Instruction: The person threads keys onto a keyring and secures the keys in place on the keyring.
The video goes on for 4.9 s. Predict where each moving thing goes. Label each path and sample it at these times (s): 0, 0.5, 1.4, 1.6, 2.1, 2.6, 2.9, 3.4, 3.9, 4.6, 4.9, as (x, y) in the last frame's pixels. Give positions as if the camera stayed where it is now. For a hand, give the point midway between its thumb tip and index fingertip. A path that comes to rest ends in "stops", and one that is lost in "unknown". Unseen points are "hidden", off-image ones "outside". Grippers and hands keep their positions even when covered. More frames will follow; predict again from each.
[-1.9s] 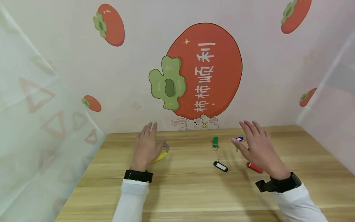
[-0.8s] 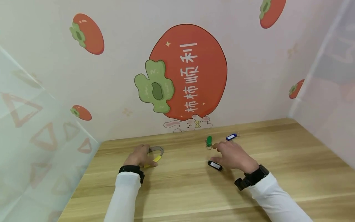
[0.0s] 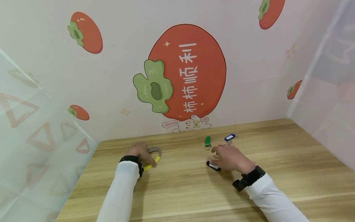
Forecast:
metal key organizer ring with yellow grip: (150, 158) (155, 153) (169, 141) (169, 141) (171, 139) (170, 138) (169, 137) (172, 138) (177, 141) stops
key with black tag: (214, 165) (214, 165) (214, 165) (213, 165) (211, 162) (207, 152) (206, 149) (204, 148) (202, 148) (197, 150) (197, 151)
left hand: (148, 162) (153, 154) (167, 143) (166, 143) (168, 140) (165, 139) (165, 138) (167, 138) (171, 142) stops
right hand: (209, 159) (209, 159) (206, 160) (207, 161) (207, 153) (204, 147) (203, 144) (201, 139) (201, 140) (196, 142) (195, 142)

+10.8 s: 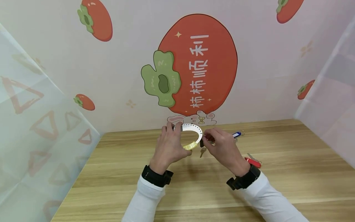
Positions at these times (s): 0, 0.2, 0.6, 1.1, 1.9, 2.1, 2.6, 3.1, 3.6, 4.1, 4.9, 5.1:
metal key organizer ring with yellow grip: (189, 136) (189, 136) (189, 136) (188, 134) (190, 137) (190, 138) (191, 139) (192, 139) (191, 140) (192, 143) stops
left hand: (184, 138) (184, 138) (183, 137) (184, 136) (184, 139) (184, 140) (186, 141) (187, 142) (188, 142) (192, 144) (195, 147) (194, 146)

